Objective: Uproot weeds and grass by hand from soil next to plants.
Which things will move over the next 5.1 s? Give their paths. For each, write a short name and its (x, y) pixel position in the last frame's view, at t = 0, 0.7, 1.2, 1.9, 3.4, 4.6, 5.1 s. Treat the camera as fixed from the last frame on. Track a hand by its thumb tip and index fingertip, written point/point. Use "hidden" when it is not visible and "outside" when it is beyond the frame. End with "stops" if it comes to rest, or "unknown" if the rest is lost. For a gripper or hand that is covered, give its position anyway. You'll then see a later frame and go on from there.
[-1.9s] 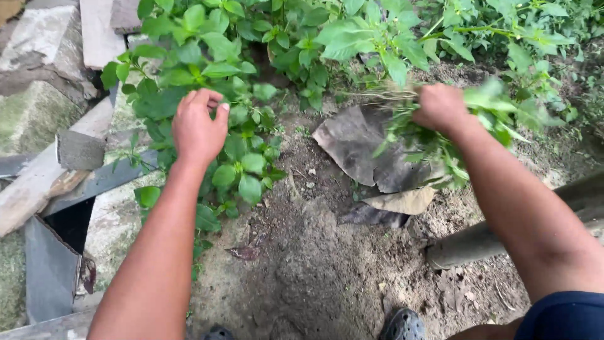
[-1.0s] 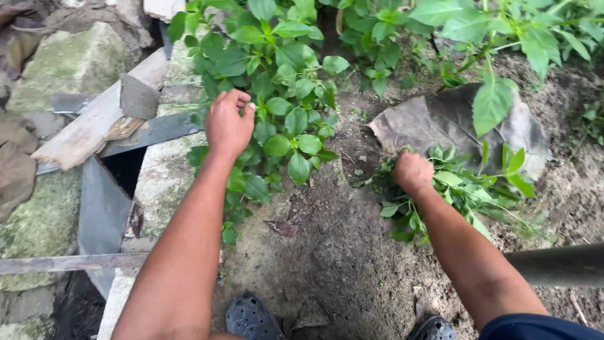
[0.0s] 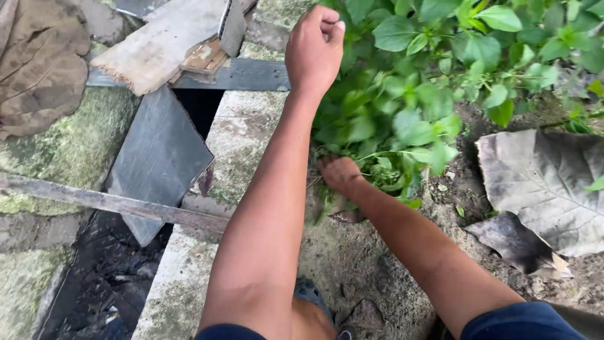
bunch of leafy green weeds with roots: (377, 170) (434, 188) (380, 153) (445, 184) (465, 189) (446, 185) (417, 155)
left hand: (340, 23)/(333, 22) (311, 52)/(306, 48) (285, 59)/(279, 55) (308, 179)/(305, 175) (351, 101)/(349, 101) (352, 90)/(348, 93) (344, 89)/(338, 95)
right hand: (327, 177)/(319, 166) (385, 168)/(386, 167) (325, 144)/(319, 136) (404, 170)/(397, 166) (418, 176)/(418, 165) (392, 173)/(390, 164) (366, 126)/(365, 118)

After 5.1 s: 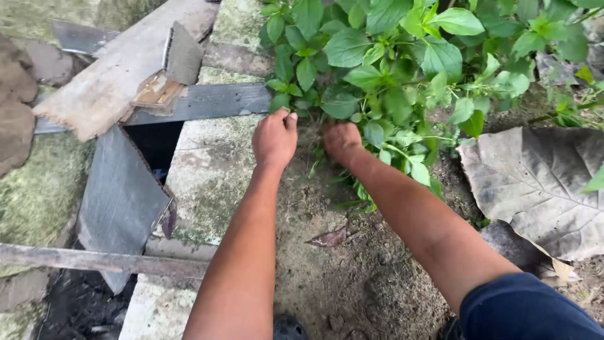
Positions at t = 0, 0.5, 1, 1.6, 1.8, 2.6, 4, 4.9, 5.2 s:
bunch of leafy green weeds with roots: (387, 165) (400, 154) (436, 192) (383, 181) (383, 180) (395, 118) (415, 187) (412, 145) (411, 142)
left hand: (296, 114)/(292, 119) (294, 112)/(291, 119) (300, 110)/(296, 112) (295, 110)/(291, 115) (292, 112)/(288, 118) (289, 104)/(284, 110) (281, 100)/(276, 110) (300, 98)/(292, 106) (304, 102)/(296, 111)
right hand: (332, 142)/(330, 133) (340, 125)/(344, 126) (393, 181)/(396, 179) (324, 163)/(321, 157) (325, 156)/(326, 158) (347, 94)/(350, 97) (360, 184)/(358, 187) (365, 107)/(365, 113) (367, 111)/(366, 115)

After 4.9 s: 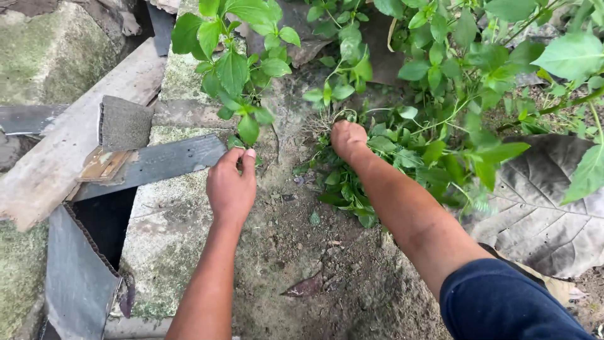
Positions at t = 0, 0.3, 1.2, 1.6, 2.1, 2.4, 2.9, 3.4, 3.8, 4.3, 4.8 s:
bunch of leafy green weeds with roots: (392, 165) (389, 164) (373, 154) (372, 153) (403, 218) (411, 182) (428, 151) hidden hidden hidden hidden
left hand: (251, 151)/(247, 158) (255, 154)/(251, 162) (229, 152)/(227, 158) (235, 151)/(232, 160) (252, 138)/(247, 144) (261, 141)/(256, 145) (340, 141)/(324, 144) outside unknown
right hand: (338, 132)/(340, 137) (339, 137)/(340, 140) (321, 123)/(325, 126) (331, 119)/(334, 120) (345, 214)/(346, 215) (362, 152)/(364, 151) (365, 131)/(375, 110) unknown

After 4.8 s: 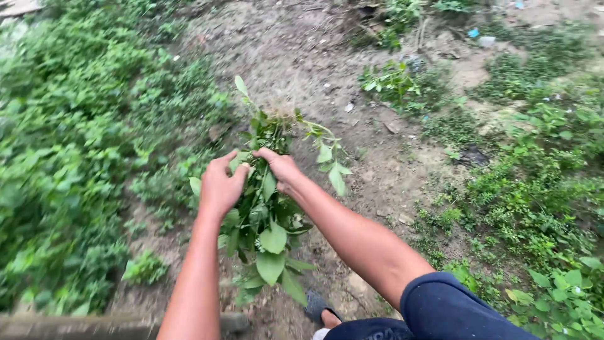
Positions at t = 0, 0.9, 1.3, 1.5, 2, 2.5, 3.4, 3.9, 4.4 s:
bunch of leafy green weeds with roots: (264, 198) outside outside outside outside hidden hidden hidden hidden
left hand: (249, 164)/(238, 147) (300, 111)/(294, 104) (322, 56)/(320, 50) (327, 51)/(327, 40) (244, 81)/(226, 68) (178, 211)/(178, 218) outside outside outside
right hand: (256, 152)/(255, 159) outside (334, 46)/(333, 36) (318, 72)/(310, 61) (283, 124)/(270, 121) (255, 220)/(240, 216) outside outside outside

